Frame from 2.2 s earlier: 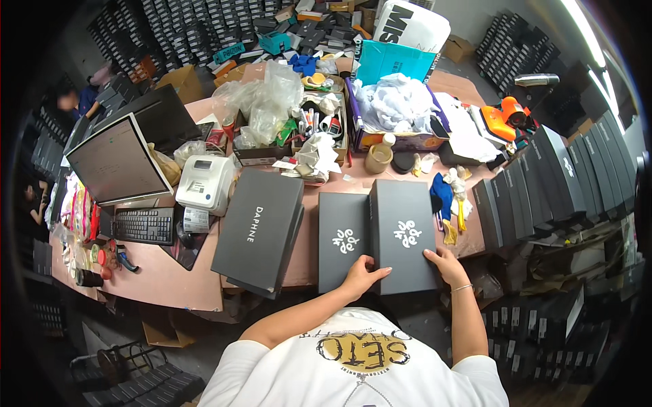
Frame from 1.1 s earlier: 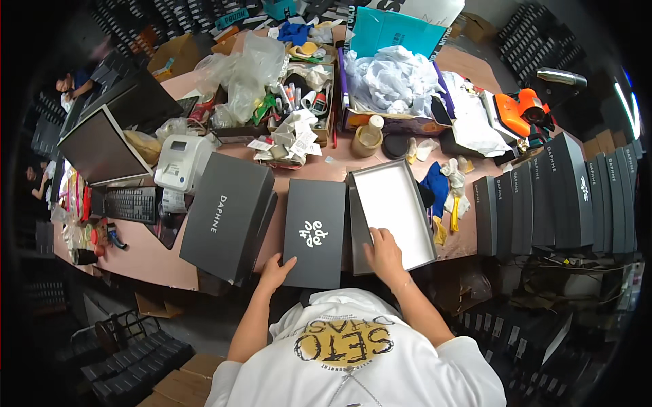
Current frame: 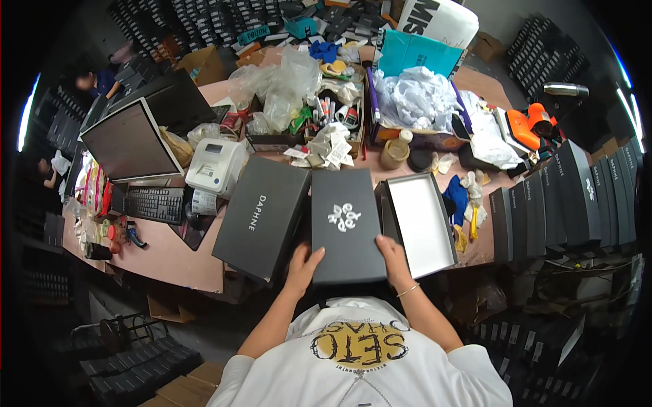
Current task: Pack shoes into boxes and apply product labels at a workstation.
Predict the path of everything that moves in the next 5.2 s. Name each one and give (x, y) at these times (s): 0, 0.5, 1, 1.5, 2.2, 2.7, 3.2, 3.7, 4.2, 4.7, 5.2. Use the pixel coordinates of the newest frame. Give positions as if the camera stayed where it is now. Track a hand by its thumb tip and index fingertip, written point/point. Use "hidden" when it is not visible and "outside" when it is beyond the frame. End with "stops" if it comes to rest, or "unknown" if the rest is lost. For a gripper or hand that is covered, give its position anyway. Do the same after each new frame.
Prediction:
gray shoebox lid with white logo: (345, 224) (335, 219) (337, 238) (339, 241) (335, 237) (335, 234) stops
small red stamp: hidden hidden (352, 115) (353, 118) (340, 204) (348, 192) (419, 181) (397, 195) (415, 184) (404, 157) (346, 101)
left hand: (322, 251)/(319, 246) (348, 282)/(340, 269) (363, 276)/(347, 250) (363, 274)/(349, 251) (362, 273)/(351, 248) (361, 272)/(351, 247) (389, 267)/(387, 235) (391, 269)/(397, 260) (399, 268)/(402, 264) (406, 261)/(411, 256) (376, 259)/(380, 247)
right hand: (377, 241)/(370, 244) (410, 197)/(406, 191) (356, 118)/(356, 116) (357, 122)/(357, 108) (343, 206)/(342, 203) (349, 198)/(345, 186) (420, 187)/(419, 174) (399, 200)/(397, 194) (419, 188)/(420, 177) (408, 161)/(411, 147) (344, 113)/(348, 99)

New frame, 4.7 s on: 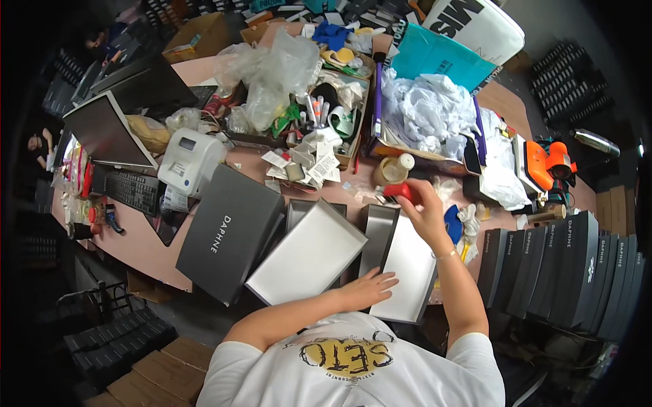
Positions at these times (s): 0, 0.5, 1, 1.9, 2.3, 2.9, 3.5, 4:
small red stamp: (396, 191) (344, 100) hidden hidden hidden hidden hidden hidden
sticker backing strip: hidden hidden (324, 135) (322, 258) (313, 271) (314, 288) (323, 296) (358, 312)
left hand: (377, 298)/(383, 293) (344, 294)/(351, 282) (336, 209)/(319, 178) (318, 268)/(311, 251) (315, 270)/(311, 254) (312, 308)/(307, 266) (318, 299)/(319, 293) (354, 315)/(353, 310)
right hand: (400, 197)/(407, 181) (339, 114)/(346, 98) (336, 135)/(333, 116) (332, 256)/(334, 247) (328, 261)/(327, 249) (331, 272)/(331, 270) (336, 289)/(343, 274) (371, 307)/(367, 295)

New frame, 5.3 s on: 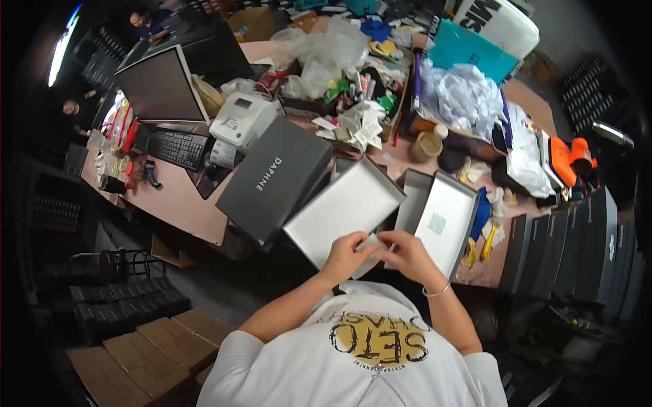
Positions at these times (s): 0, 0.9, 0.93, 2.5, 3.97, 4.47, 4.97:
gray shoebox lid with white logo: (344, 214) (344, 214) (344, 214) (344, 214) (366, 194) (383, 99) (383, 99)
sticker backing strip: (368, 254) (322, 268) (322, 268) hidden hidden hidden hidden
pale green square sticker: hidden (346, 217) (347, 216) (364, 226) (369, 183) (370, 99) hidden
left hand: (375, 251)/(373, 249) (317, 271)/(320, 263) (317, 270)/(320, 263) (433, 318)/(438, 303) (317, 224)/(309, 209) unknown
right hand: (379, 258)/(381, 243) (345, 217)/(356, 207) (347, 217)/(358, 205) (471, 328)/(474, 322) (392, 225)/(396, 208) (355, 183)/(356, 167) (290, 248)/(294, 248)

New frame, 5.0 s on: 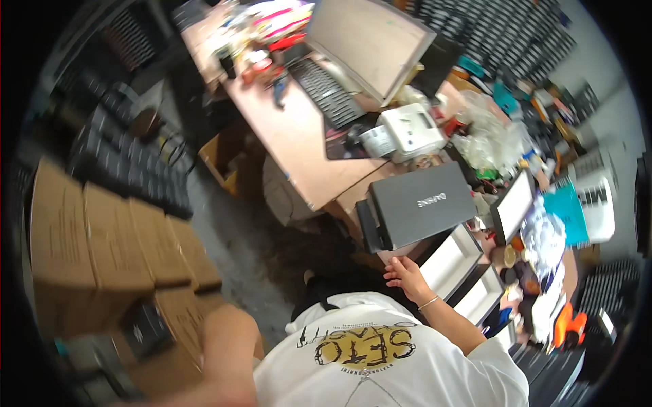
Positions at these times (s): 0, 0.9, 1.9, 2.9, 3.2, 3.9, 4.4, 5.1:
gray DAPHNE shoebox lid: (425, 203) (435, 204) (400, 130) (404, 139) (408, 143) (407, 141) (404, 130) (416, 134)
gray DAPHNE shoebox base: hidden (393, 248) (422, 220) stops
shoes wrapped in white tissue: hidden hidden (424, 215) (487, 258) (447, 267) (440, 264) stops
white printed paper sheet: hidden hidden hidden hidden (450, 271) (471, 283) stops
white and green product tags: hidden hidden hidden (420, 222) (420, 222) (420, 222) (394, 233) hidden
right hand: (393, 260)/(389, 260) (451, 251)/(441, 247) (388, 236)/(399, 236) (462, 270)/(476, 269) (414, 277)/(423, 275) (471, 272)/(482, 269) (401, 248)/(409, 246) (377, 236)/(384, 231)

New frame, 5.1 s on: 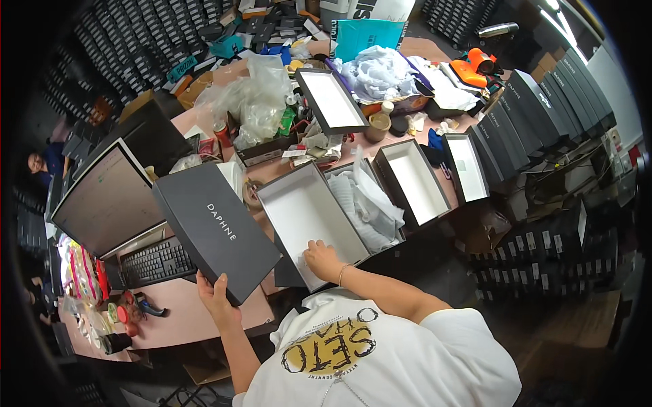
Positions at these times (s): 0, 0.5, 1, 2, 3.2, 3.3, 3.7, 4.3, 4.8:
gray shoebox lid with white logo: (467, 168) (467, 168) (467, 168) (467, 168) (467, 168) (467, 168) (466, 166) (361, 203) (362, 221)
gray shoebox base with white interior: (365, 209) (365, 209) (365, 209) (365, 209) (365, 209) (365, 209) (365, 209) (365, 209) (380, 217)
gray DAPHNE shoebox lid: (218, 227) (211, 224) (307, 217) (304, 240) (438, 325) stops
gray DAPHNE shoebox base: (311, 224) (311, 224) (374, 249) (305, 299) hidden hidden hidden hidden hidden
white printed paper sheet: (377, 195) (377, 195) (377, 195) (377, 195) (377, 195) (401, 177) (365, 203) hidden hidden
left hand: (223, 275)/(208, 261) (220, 279)/(201, 263) (290, 271)/(275, 252) (262, 171)/(267, 174) (374, 211)/(379, 193) (411, 196)/(417, 176) (384, 218)/(367, 215) (346, 224)/(337, 224) (353, 242)/(341, 239)
right hand: (312, 263)/(309, 255) (309, 261)/(310, 255) (337, 229)/(337, 212) (324, 241)/(329, 236) (459, 257)/(468, 246) (460, 215)/(468, 204) (463, 185)/(464, 180) (386, 209)/(385, 210) (389, 229)/(389, 225)

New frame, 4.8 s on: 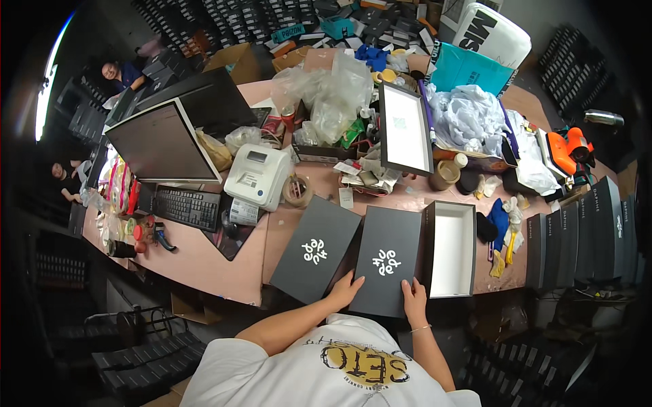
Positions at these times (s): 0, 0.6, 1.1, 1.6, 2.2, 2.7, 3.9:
gray shoebox lid with white logo: (386, 261) (404, 253) (412, 223) (391, 220) stops
gray shoebox base with white interior: (394, 273) (403, 300) (418, 244) stops
left hand: (364, 279)/(357, 269) (377, 271)/(389, 282) (238, 217)/(227, 199) (235, 214)/(232, 197) (248, 216)/(251, 210) (242, 218)/(247, 208) (244, 216)/(245, 211)
right hand: (404, 284)/(409, 278) (436, 301)/(449, 268) (457, 233)/(473, 225) (371, 248)/(378, 232) (259, 221)/(264, 211) (255, 216)/(260, 212) (261, 217)/(264, 213)

